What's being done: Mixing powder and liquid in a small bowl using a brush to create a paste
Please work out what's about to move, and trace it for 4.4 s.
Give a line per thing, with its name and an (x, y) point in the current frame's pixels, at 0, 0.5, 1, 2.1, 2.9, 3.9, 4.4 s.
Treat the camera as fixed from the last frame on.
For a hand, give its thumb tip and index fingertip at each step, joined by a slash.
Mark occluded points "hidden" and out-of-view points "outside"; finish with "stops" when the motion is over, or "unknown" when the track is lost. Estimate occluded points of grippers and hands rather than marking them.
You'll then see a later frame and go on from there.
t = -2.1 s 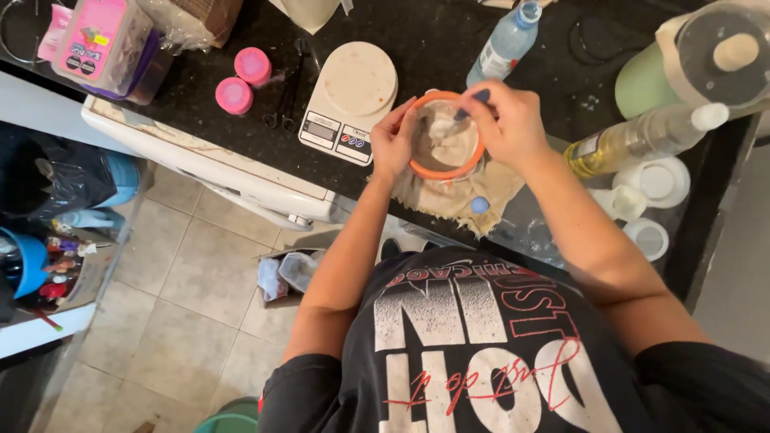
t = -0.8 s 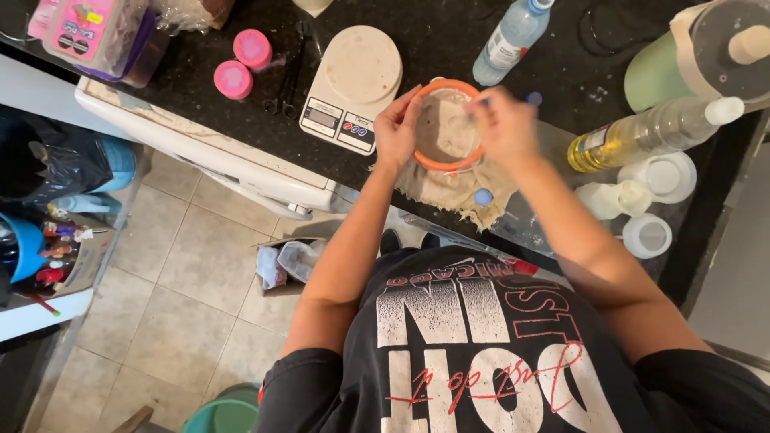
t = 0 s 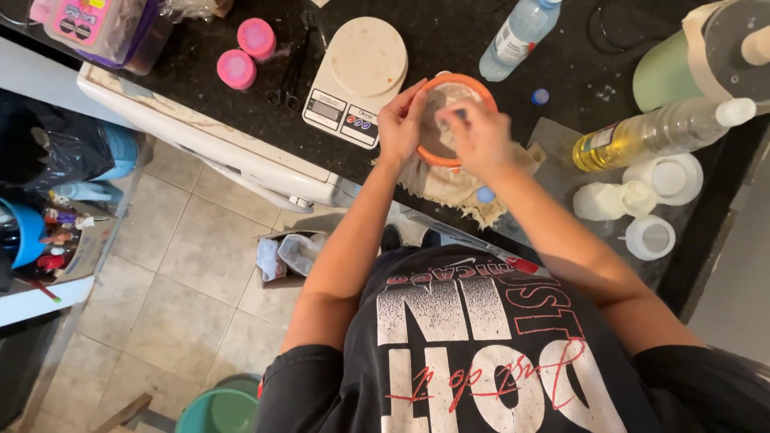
blue-handled mixing utensil: (460, 115) (469, 119) (476, 106) (439, 112) (437, 135) (465, 123) (464, 78)
right hand: (446, 108)/(444, 111) (463, 113)/(456, 117) (476, 94)/(476, 100) (427, 114)/(425, 112) (428, 135)/(426, 136) (454, 129)/(448, 126) (455, 77)/(462, 81)

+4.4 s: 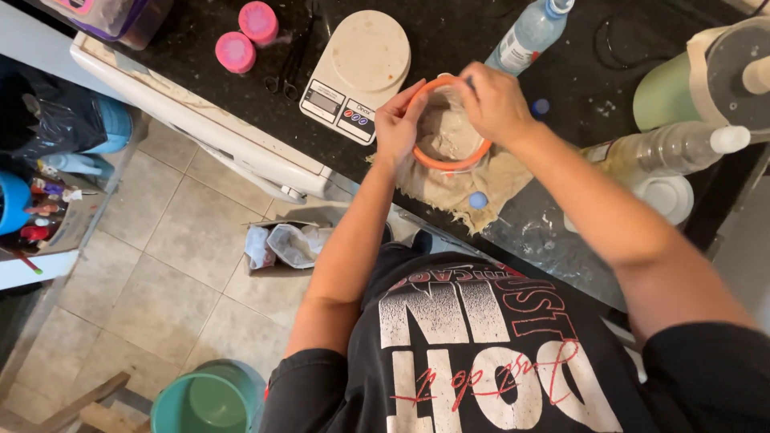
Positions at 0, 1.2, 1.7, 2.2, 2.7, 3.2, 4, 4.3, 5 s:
blue-handled mixing utensil: (466, 84) (481, 115) (467, 125) (459, 96) (478, 117) (473, 104) (462, 126) (481, 120) (471, 87)
right hand: (457, 82)/(464, 87) (477, 107)/(480, 106) (453, 124)/(456, 121) (449, 88)/(452, 87) (470, 111)/(468, 115) (454, 99)/(458, 100) (441, 131)/(442, 128) (466, 115)/(466, 119) (458, 85)/(469, 86)

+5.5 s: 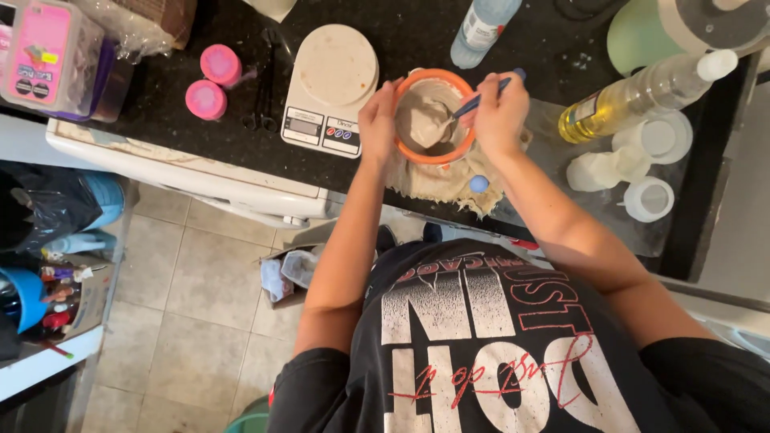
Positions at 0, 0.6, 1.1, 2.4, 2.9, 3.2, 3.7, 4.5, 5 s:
blue-handled mixing utensil: (473, 103) (457, 113) (439, 123) (456, 149) (456, 149) (456, 149) (456, 149) (456, 149) (454, 140)
light blue plastic water bottle: (482, 26) (482, 26) (482, 26) (495, 49) (505, 49) (505, 48) (503, 49) (496, 25) (490, 30)
left hand: (392, 84)/(407, 84) (391, 115)/(393, 113) (391, 115)/(394, 115) (390, 116)/(395, 118) (390, 117)/(395, 118) (391, 116)/(396, 118) (391, 115)/(397, 118) (392, 116)/(397, 117) (411, 92)/(409, 82)
right hand: (494, 72)/(485, 88) (446, 116)/(445, 113) (422, 125)/(422, 122) (468, 65)/(477, 31) (509, 76)/(477, 43) (504, 67)/(475, 45) (499, 65)/(476, 43) (471, 39)/outside (438, 147)/(446, 145)

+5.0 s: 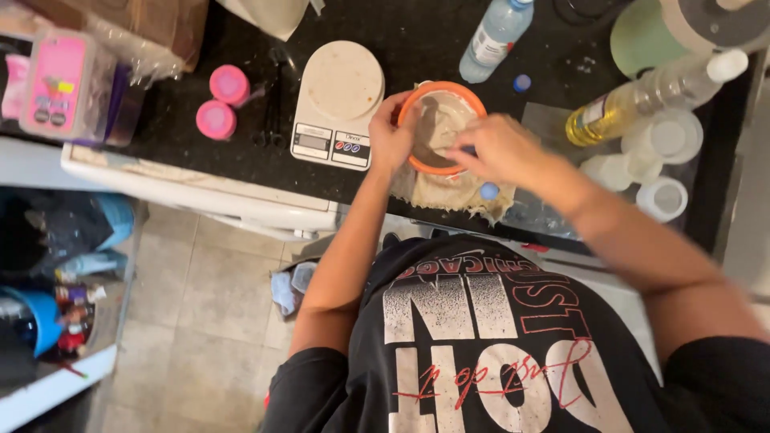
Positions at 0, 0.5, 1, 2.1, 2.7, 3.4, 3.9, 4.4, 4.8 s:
blue-handled mixing utensil: (463, 149) (449, 106) (474, 141) (452, 145) (458, 144) (465, 143) (477, 132) (452, 144) hidden
right hand: (448, 156)/(456, 154) (441, 119)/(438, 110) (475, 129)/(471, 141) (443, 145)/(447, 147) (442, 124)/(436, 119) (471, 127)/(467, 135) (472, 124)/(467, 125) (443, 157)/(449, 158) (457, 137)/(457, 139)

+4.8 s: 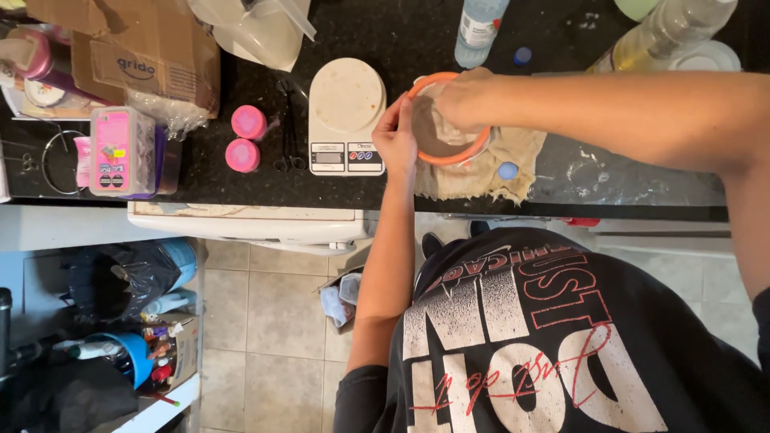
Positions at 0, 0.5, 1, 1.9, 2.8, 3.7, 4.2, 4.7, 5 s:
right hand: (465, 122)/(466, 125) (443, 119)/(443, 125) (445, 106)/(444, 111) (456, 115)/(443, 114) (493, 101)/(492, 111) (456, 105)/(451, 112) (473, 123)/(483, 130) (466, 104)/(485, 116) (466, 119)/(474, 129)

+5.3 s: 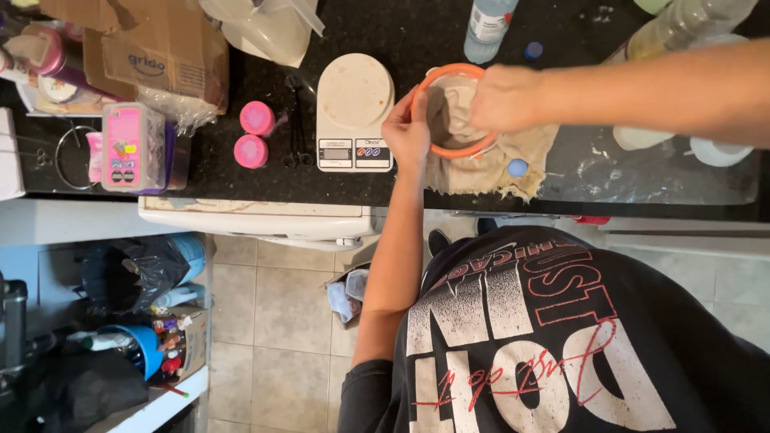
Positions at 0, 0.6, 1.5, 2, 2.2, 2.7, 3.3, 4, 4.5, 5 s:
blue-handled mixing utensil: hidden hidden (456, 101) (462, 120) (462, 122) (451, 97) (483, 99) (461, 111) (472, 82) hidden
left hand: (420, 94)/(418, 88) (420, 93)/(417, 88) (418, 132)/(417, 126) (419, 130)/(416, 125) (419, 131)/(416, 125) (417, 130)/(419, 127) (418, 130)/(415, 124) (420, 130)/(419, 124) (421, 133)/(413, 119) (422, 136)/(412, 117)
right hand: (488, 112)/(492, 122) (506, 78)/(500, 89) (455, 94)/(461, 90) (456, 121)/(456, 117) (458, 123)/(458, 119) (447, 92)/(447, 89) (476, 101)/(479, 96) (449, 113)/(451, 107) (498, 19)/(487, 64) (427, 102)/(451, 117)

